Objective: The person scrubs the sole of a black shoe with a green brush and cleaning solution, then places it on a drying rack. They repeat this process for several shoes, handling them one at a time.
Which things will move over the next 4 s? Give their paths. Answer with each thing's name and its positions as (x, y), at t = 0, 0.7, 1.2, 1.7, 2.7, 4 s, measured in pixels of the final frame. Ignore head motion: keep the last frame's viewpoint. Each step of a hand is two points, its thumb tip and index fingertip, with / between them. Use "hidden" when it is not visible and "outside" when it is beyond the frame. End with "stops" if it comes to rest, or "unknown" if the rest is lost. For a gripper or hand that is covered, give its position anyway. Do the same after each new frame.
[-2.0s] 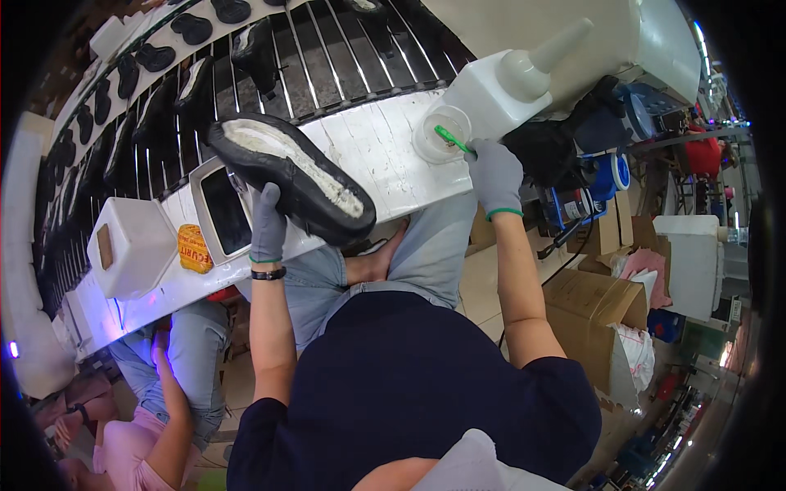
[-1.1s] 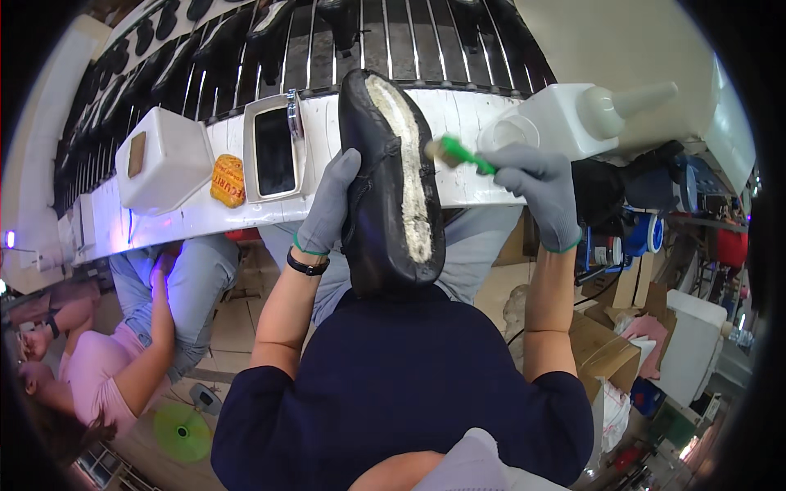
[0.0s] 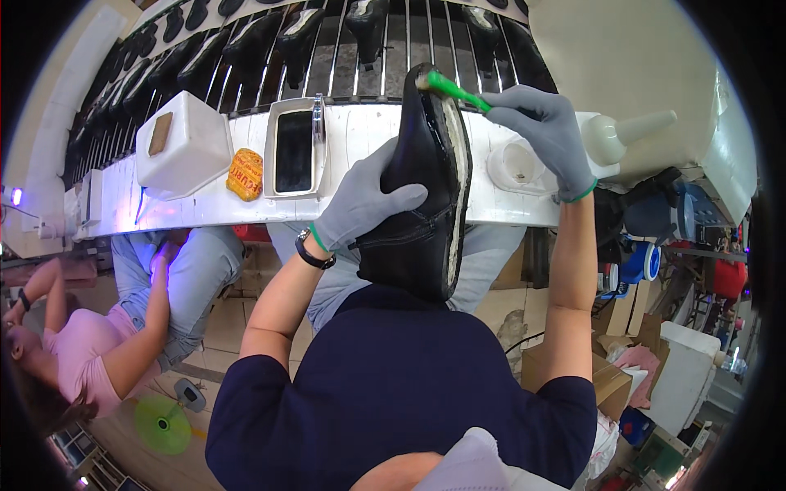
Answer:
black ankle boot with white underside: (420, 190) (411, 188) (411, 186) (415, 213) (427, 264) (402, 186)
green brush: (459, 93) (460, 233) (461, 222) (466, 248) (463, 228) (443, 148)
left hand: (425, 192)/(415, 146) (401, 163)/(407, 155) (395, 146)/(406, 143) (408, 155)/(428, 170) (441, 263)/(463, 246) (406, 190)/(394, 169)
right hand: (493, 117)/(482, 101) (492, 226)/(481, 212) (496, 219)/(482, 204) (498, 240)/(483, 222) (492, 220)/(473, 204) (459, 170)/(455, 174)

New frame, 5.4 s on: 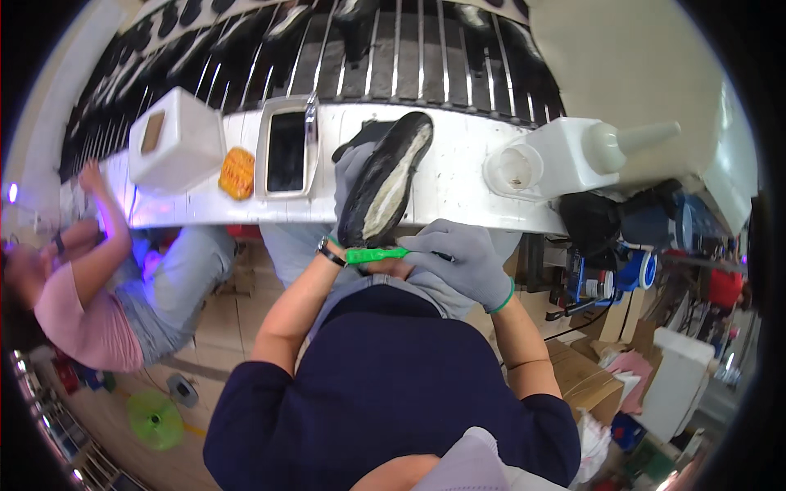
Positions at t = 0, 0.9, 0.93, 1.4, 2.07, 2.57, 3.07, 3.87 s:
black ankle boot with white underside: (383, 178) (374, 179) (376, 180) (411, 176) (423, 53) (408, 27) stops
green brush: (381, 254) (483, 184) stops
left hand: (399, 214)/(390, 173) (331, 158)/(352, 149) (331, 156)/(355, 149) (381, 156)/(390, 144) (366, 195)/(368, 177) (364, 198)/(366, 184) (356, 201)/(358, 189) (363, 198)/(366, 188)
right hand: (419, 247)/(412, 230) (412, 235)/(406, 222) (410, 240)/(407, 225) (424, 238)/(432, 200) (429, 84)/(434, 79) (392, 59)/(413, 52) (485, 13)/(493, 15) (506, 52)/(527, 56)

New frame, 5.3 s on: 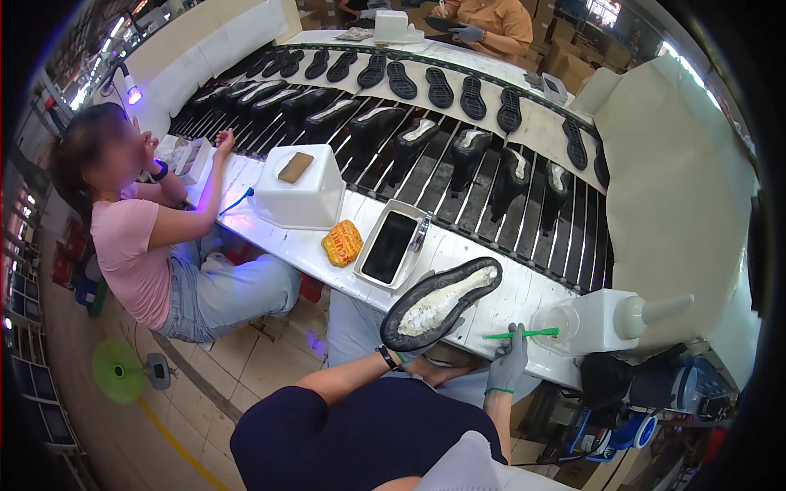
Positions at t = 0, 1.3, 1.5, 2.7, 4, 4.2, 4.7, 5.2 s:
black ankle boot with white underside: (440, 303) (409, 303) (417, 297) (452, 329) (455, 328) (451, 329) (455, 327) (461, 321)
green brush: (521, 334) (562, 335) (556, 339) (504, 332) (499, 312) (499, 308) (493, 315) (441, 367)
left hand: (454, 330)/(457, 303) (430, 327)/(431, 304) (438, 322)/(438, 299) (462, 346)/(451, 301) (463, 335)/(450, 303) (457, 342)/(443, 301) (463, 336)/(453, 298) (464, 357)/(458, 295)
right hand: (520, 332)/(520, 324) (560, 356)/(568, 351) (556, 357)/(561, 358) (513, 347)/(511, 334) (508, 331)/(509, 323) (508, 328)/(510, 321) (502, 337)/(500, 332) (468, 370)/(468, 355)

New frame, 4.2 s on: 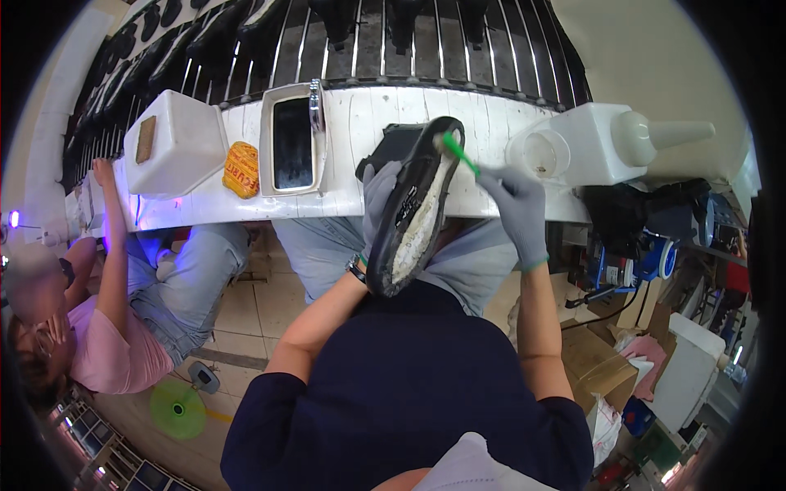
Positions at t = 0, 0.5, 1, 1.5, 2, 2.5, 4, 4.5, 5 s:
black ankle boot with white underside: (413, 203) (415, 201) (417, 193) (413, 202) (413, 192) (422, 152) (367, 150) (365, 138) (391, 181)
green brush: (462, 155) (457, 167) (411, 262) (427, 229) (422, 198) (452, 85) (553, 167) (538, 168) (545, 163)
left hand: (427, 213)/(386, 175) (430, 206)/(394, 169) (440, 237)/(399, 163) (439, 234)/(419, 163) (409, 248)/(428, 176) (395, 194)/(429, 149) (357, 206)/(373, 147) (358, 176)/(359, 129) (388, 156)/(404, 138)
right hand: (482, 179)/(481, 168) (477, 194)/(473, 187) (447, 261)/(438, 244) (460, 243)/(453, 219) (475, 202)/(461, 178) (507, 114)/(498, 90) (554, 193)/(560, 194) (545, 187)/(549, 184) (550, 183)/(534, 174)

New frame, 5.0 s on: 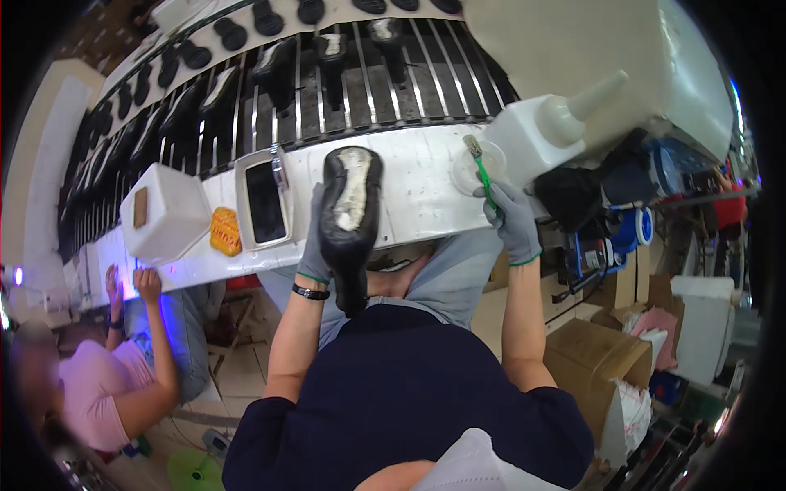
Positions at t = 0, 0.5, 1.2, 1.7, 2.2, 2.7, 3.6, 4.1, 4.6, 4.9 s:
black ankle boot with white underside: (350, 221) (334, 213) (318, 220) (319, 228) (314, 230) (309, 222) (328, 223) (347, 238) (359, 242) (363, 249)
green brush: (483, 172) (384, 225) (306, 148) (296, 148) (337, 197) (335, 194) (381, 233) (397, 241) (386, 207) (400, 241)
left hand: (342, 200)/(355, 183) (297, 195)/(313, 177) (314, 224)/(285, 180) (307, 227)/(294, 189) (287, 223)/(290, 192) (277, 213)/(283, 186) (289, 192)/(304, 185) (319, 190)/(341, 190) (336, 190)/(366, 201) (342, 192)/(372, 202)
right hand: (492, 188)/(476, 185) (422, 224)/(404, 208) (350, 148)/(334, 134) (337, 138)/(321, 131) (371, 183)/(359, 174) (376, 191)/(362, 182) (412, 220)/(398, 210) (424, 224)/(402, 216) (418, 201)/(402, 192) (430, 227)/(407, 217)

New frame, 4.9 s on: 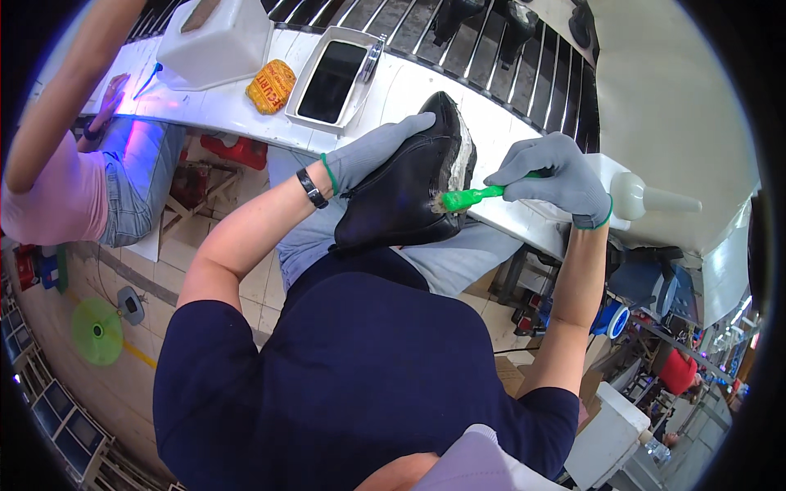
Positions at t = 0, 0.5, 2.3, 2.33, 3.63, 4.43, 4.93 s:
black ankle boot with white underside: (411, 182) (416, 212) (411, 165) (409, 165) (436, 190) (435, 199) (454, 198)
green brush: (472, 196) (478, 193) (468, 154) (460, 162) (510, 174) (516, 187) (546, 195)
left hand: (431, 118)/(446, 145) (460, 190)/(479, 190) (413, 179)/(404, 143) (409, 178)/(402, 141) (478, 197)/(511, 188) (472, 223)/(502, 203) (479, 219)/(521, 200)
right hand: (507, 202)/(494, 180) (509, 198)/(498, 173) (481, 181)/(480, 169) (477, 186)/(475, 174) (547, 188)/(542, 163) (558, 198)/(550, 172) (582, 206)/(578, 191)

